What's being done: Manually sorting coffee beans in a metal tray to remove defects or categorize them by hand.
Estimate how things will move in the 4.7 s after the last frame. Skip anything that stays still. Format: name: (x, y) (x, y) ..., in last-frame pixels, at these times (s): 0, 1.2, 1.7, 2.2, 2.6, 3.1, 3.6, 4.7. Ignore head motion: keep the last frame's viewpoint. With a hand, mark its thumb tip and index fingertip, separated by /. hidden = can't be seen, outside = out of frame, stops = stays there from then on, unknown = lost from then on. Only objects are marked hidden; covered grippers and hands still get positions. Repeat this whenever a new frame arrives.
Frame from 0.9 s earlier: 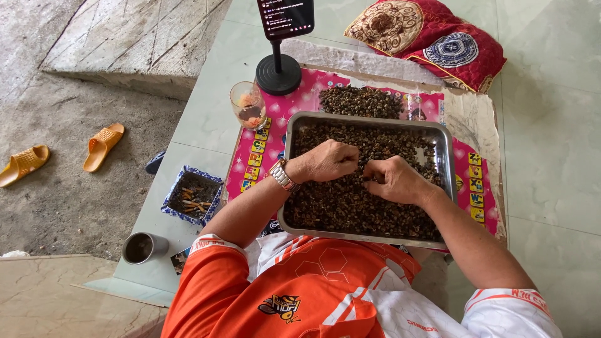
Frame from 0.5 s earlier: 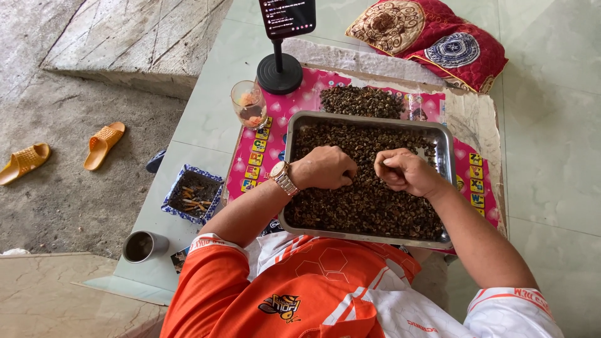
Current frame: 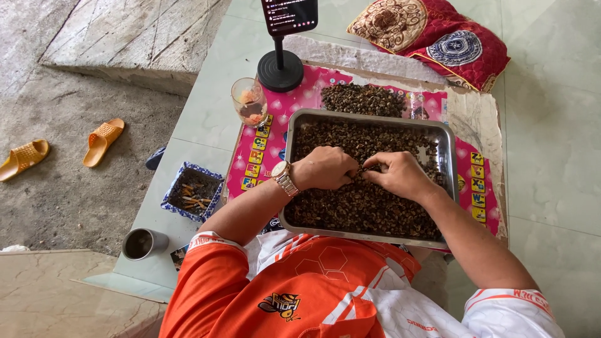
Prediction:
left hand: (349, 178)/(347, 176) (345, 143)/(343, 144) (344, 149)/(352, 147) (353, 150)/(353, 157) (353, 151)/(352, 158) (355, 153)/(352, 161) (355, 152)/(352, 160) (349, 173)/(345, 172)
right hand: (361, 176)/(365, 169) (363, 167)/(373, 176) (372, 155)/(380, 168) (378, 152)/(374, 163) (374, 156)/(370, 164) (369, 161)/(364, 157) (365, 164)/(365, 164) (360, 179)/(362, 176)

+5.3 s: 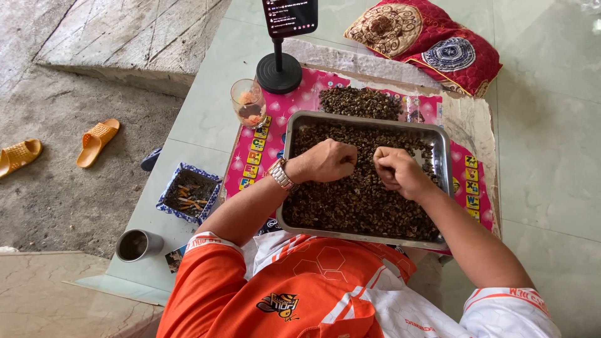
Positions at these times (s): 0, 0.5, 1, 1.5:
left hand: (350, 161)/(349, 167) (352, 159)/(343, 169) (347, 177)/(337, 178) (355, 175)/(344, 176)
right hand: (379, 160)/(379, 168) (375, 156)/(367, 166) (359, 181)/(359, 179) (377, 152)/(383, 168)

